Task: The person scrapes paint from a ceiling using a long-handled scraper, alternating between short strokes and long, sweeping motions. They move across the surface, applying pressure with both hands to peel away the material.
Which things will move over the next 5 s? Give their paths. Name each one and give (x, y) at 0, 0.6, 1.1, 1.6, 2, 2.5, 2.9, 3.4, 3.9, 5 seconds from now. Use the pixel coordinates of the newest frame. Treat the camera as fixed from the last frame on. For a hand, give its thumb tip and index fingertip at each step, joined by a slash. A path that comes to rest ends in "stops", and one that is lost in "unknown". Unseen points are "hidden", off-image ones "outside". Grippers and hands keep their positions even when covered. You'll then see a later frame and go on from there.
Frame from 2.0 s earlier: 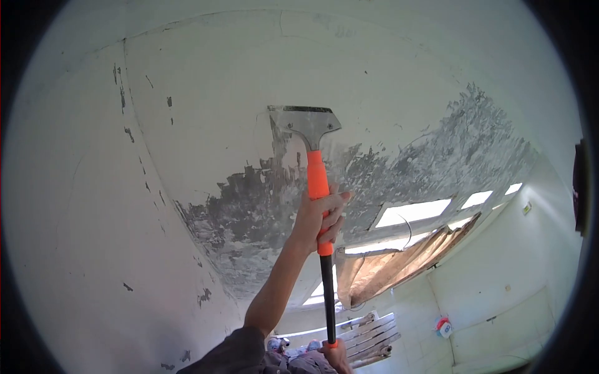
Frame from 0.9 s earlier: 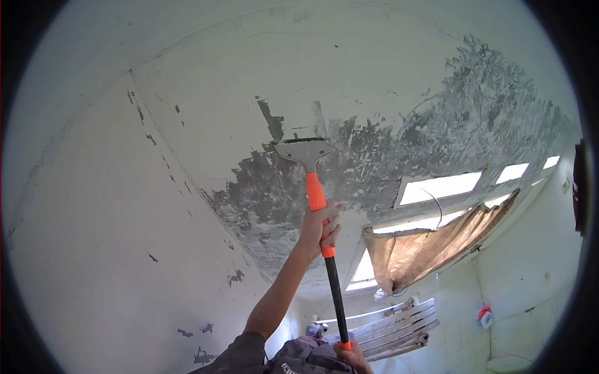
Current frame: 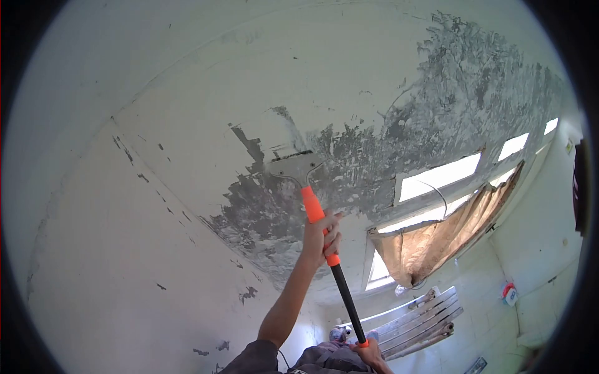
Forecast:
long-handled orange and black scraper: (328, 249) (321, 252) (307, 245) (268, 194) (272, 194) (278, 199) (280, 194) (283, 198) (303, 208) (359, 250)
left hand: (338, 221)/(328, 230) (362, 289)/(357, 290) (362, 306)/(357, 319) (344, 267)/(335, 280) (349, 265)/(340, 277) (341, 274)/(336, 282) (348, 274)/(339, 283) (346, 281)/(338, 290) (353, 286)/(349, 294) (367, 307)/(360, 315)
right hand: (352, 348)/(360, 352) (347, 343)/(355, 344) (344, 335)/(348, 332) (323, 298)/(331, 298) (329, 296)/(335, 296) (361, 303)/(363, 286) outside unknown

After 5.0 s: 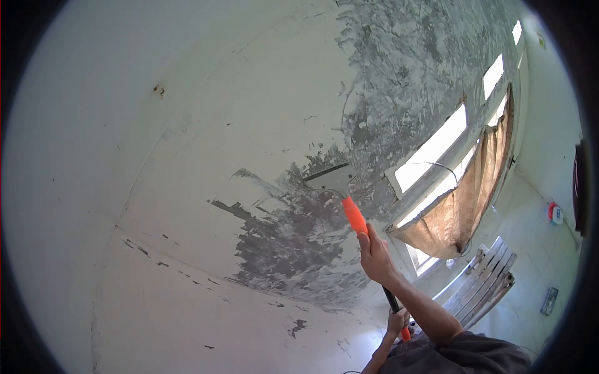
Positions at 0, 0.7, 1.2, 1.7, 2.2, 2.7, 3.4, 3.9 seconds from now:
long-handled orange and black scraper: (375, 258) (387, 260) (382, 244) (384, 248) (391, 256) (393, 244) (401, 230) (398, 225)
left hand: (408, 305)/(403, 314) (416, 304)/(414, 309) (420, 295)/(419, 303) (421, 297)/(423, 302) (429, 298)/(428, 297) (440, 291)/(443, 293) (461, 292)/(461, 290) (451, 287)/(452, 294)
right hand: (363, 230)/(361, 229) (370, 227)/(371, 224) (368, 215)/(370, 212) (370, 218)/(370, 217) (372, 222)/(373, 221) (366, 218)/(369, 218) (364, 211)/(371, 222) (355, 206)/(363, 221)

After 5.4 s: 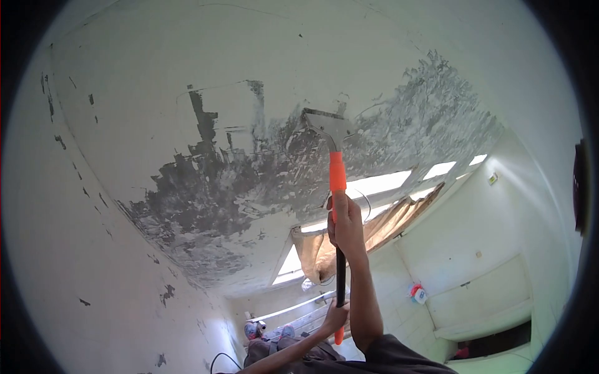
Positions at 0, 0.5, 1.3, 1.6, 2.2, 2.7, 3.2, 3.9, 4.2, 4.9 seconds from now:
long-handled orange and black scraper: (340, 236) (335, 245) (338, 244) (348, 227) (350, 217) (358, 203) (347, 233) (368, 240) (365, 240) (345, 240)
left hand: (351, 303)/(345, 312) (345, 308)/(339, 317) (346, 303)/(343, 313) (352, 297)/(347, 308) (349, 289)/(345, 300) (352, 280)/(345, 294) (355, 296)/(350, 306) (394, 301)/(392, 300) (396, 296)/(395, 295) (373, 295)/(371, 293)
right hand: (340, 193)/(329, 212) (336, 205)/(327, 220) (338, 200)/(334, 212) (355, 187)/(345, 207) (354, 177)/(345, 189) (358, 168)/(350, 185) (347, 193)/(338, 211) (355, 192)/(352, 206) (348, 193)/(347, 199) (330, 195)/(329, 212)

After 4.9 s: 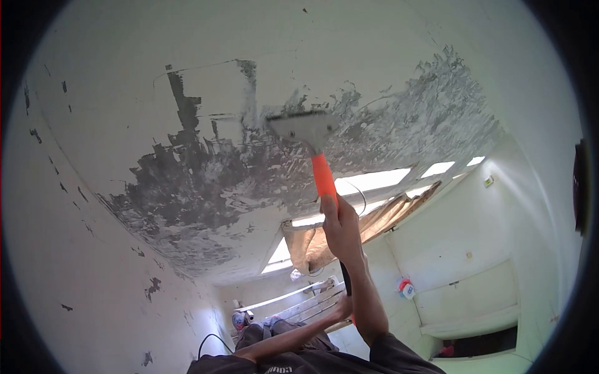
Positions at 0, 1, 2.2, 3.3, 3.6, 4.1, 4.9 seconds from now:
long-handled orange and black scraper: (339, 240) (306, 241) (283, 245) (291, 250) (293, 249) (290, 247) (292, 241)
left hand: (364, 296)/(362, 294) (321, 301)/(318, 307) (300, 306)/(298, 297) (312, 306)/(310, 303) (313, 306)/(312, 305) (314, 306)/(313, 307) (309, 311)/(312, 312)
right hand: (326, 196)/(324, 212) (305, 197)/(298, 216) (297, 196)/(285, 216) (303, 199)/(291, 216) (302, 205)/(294, 225) (297, 204)/(291, 223) (312, 269)/(298, 280)

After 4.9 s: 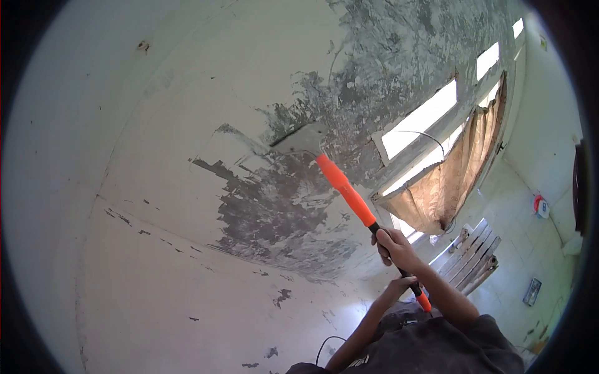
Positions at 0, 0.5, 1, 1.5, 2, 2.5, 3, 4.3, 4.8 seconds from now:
long-handled orange and black scraper: (364, 213) (359, 207) (355, 193) (352, 207) (345, 203) (342, 203) (347, 206) (364, 198) (355, 166)
left hand: (411, 274)/(414, 275) (347, 170)/(345, 168) (340, 141)/(339, 155) (335, 149)/(333, 164) (326, 148)/(326, 161) (325, 149)/(323, 164) (334, 146)/(331, 161) (347, 134)/(344, 147) (336, 108)/(337, 123)
right hand: (377, 233)/(373, 247) (386, 264)/(392, 271) (417, 287)/(423, 294) (413, 303)/(420, 308) (411, 302)/(417, 307) (410, 302)/(415, 306) (410, 302)/(417, 306) (428, 297)/(436, 302) (421, 286)/(430, 291)

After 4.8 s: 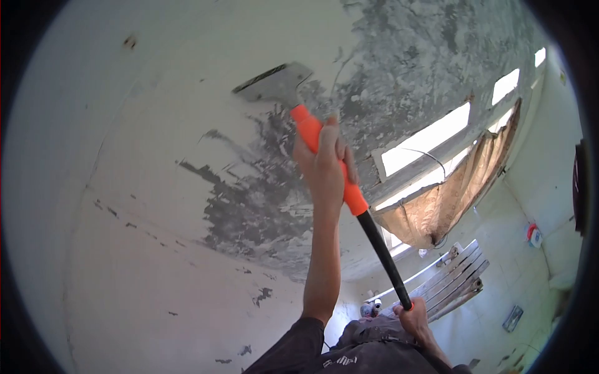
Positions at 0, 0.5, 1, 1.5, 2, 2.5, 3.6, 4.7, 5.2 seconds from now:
long-handled orange and black scraper: (348, 187) (368, 202) (368, 206) (373, 214) (375, 211) (375, 221) (406, 206) (413, 176) (421, 182)
left hand: (334, 129)/(332, 145) (353, 142)/(349, 156) (357, 144)/(355, 158) (366, 145)/(361, 158) (373, 144)/(366, 155) (381, 164)/(374, 180) (412, 156)/(406, 163) (423, 137)/(416, 145) (429, 136)/(423, 148)
right hand: (398, 310)/(406, 317) (409, 315)/(415, 323) (401, 318)/(407, 326) (398, 325)/(406, 331) (396, 325)/(403, 330) (390, 326)/(398, 327) (419, 309)/(424, 315) (424, 309)/(430, 313) (432, 309)/(439, 315)

